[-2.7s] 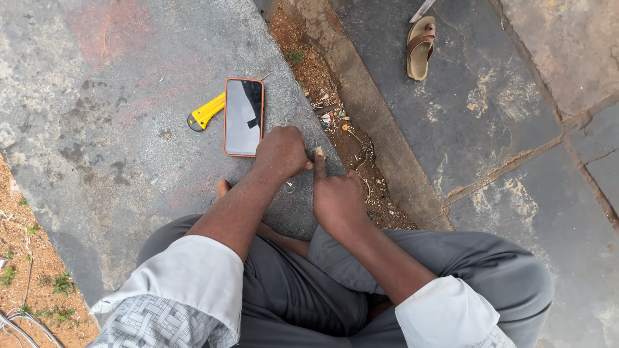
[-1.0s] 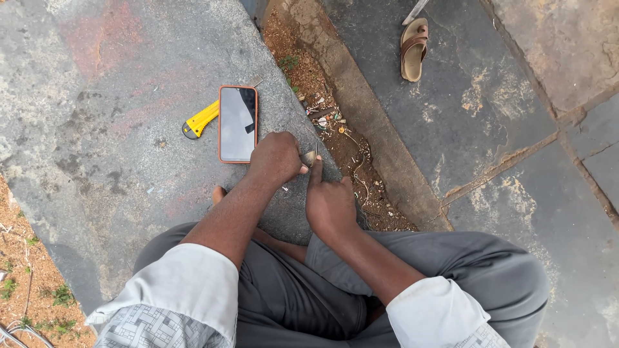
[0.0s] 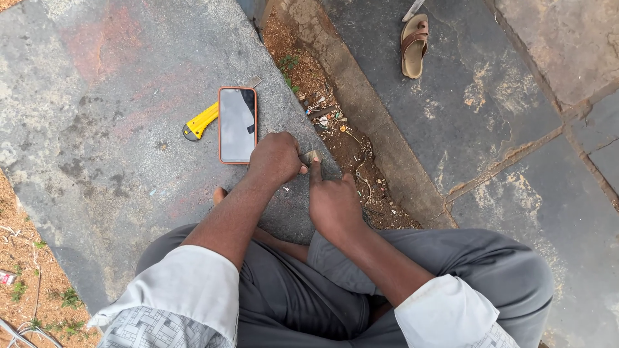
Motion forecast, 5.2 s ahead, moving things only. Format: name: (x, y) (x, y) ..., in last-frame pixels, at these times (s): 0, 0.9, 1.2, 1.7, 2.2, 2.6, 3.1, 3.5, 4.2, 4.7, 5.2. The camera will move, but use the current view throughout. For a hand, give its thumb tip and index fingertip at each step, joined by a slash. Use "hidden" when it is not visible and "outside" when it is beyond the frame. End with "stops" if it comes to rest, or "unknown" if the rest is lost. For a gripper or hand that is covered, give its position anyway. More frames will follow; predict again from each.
left hand: (305, 171)/(294, 158) (302, 169)/(293, 158) (299, 166)/(292, 158) (303, 170)/(292, 157) (302, 169)/(293, 158) (301, 173)/(290, 159) (298, 171)/(288, 158) (296, 171)/(287, 158) (295, 169)/(286, 158) (290, 171)/(283, 160) (292, 173)/(283, 161)
right hand: (324, 197)/(321, 158) (322, 193)/(318, 158) (321, 195)/(316, 159) (322, 189)/(319, 152) (317, 197)/(318, 161) (314, 192)/(317, 159) (313, 196)/(318, 160) (314, 195)/(313, 160) (310, 194)/(312, 157) (306, 198)/(308, 162) (312, 187)/(313, 153)

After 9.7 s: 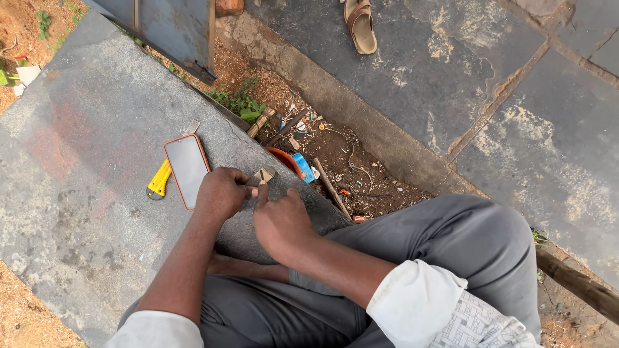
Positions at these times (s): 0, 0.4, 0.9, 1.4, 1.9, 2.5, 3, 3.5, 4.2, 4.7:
thin metal hand tool with yellow handle: (262, 177) (260, 174) (259, 182) (267, 171) (263, 166) (271, 167) (266, 179) (263, 192) (268, 196) (272, 191)
left hand: (257, 193)/(246, 184) (257, 191)/(249, 184) (256, 192)/(248, 184) (259, 193)/(248, 183) (259, 191)/(250, 182) (263, 193)/(251, 182) (267, 196)/(256, 187) (175, 171)/(167, 170) (185, 174)/(173, 173) (184, 155)/(172, 157)
right hand: (274, 220)/(266, 183) (272, 218)/(265, 181) (271, 223)/(262, 188) (277, 209)/(272, 176) (272, 207)/(266, 172) (278, 206)/(275, 172) (278, 215)/(272, 182) (282, 229)/(269, 195) (289, 232)/(276, 197) (284, 224)/(278, 193)

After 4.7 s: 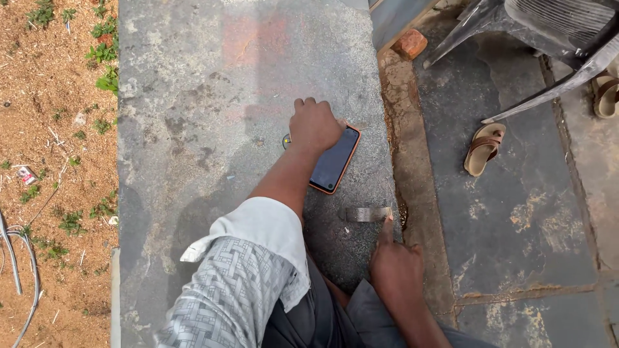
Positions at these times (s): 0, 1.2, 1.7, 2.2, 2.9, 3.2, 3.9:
left hand: (343, 124)/(326, 115) (338, 136)/(326, 117) (398, 190)/(397, 165) (384, 207)/(378, 202) (380, 201)/(379, 198) (380, 203)/(378, 198) (378, 217)/(374, 199)
right hand: (380, 246)/(392, 218) (385, 251)/(394, 218) (386, 251)/(395, 216) (389, 247)/(403, 214) (393, 252)/(404, 217) (393, 250)/(401, 217) (395, 242)/(405, 209)

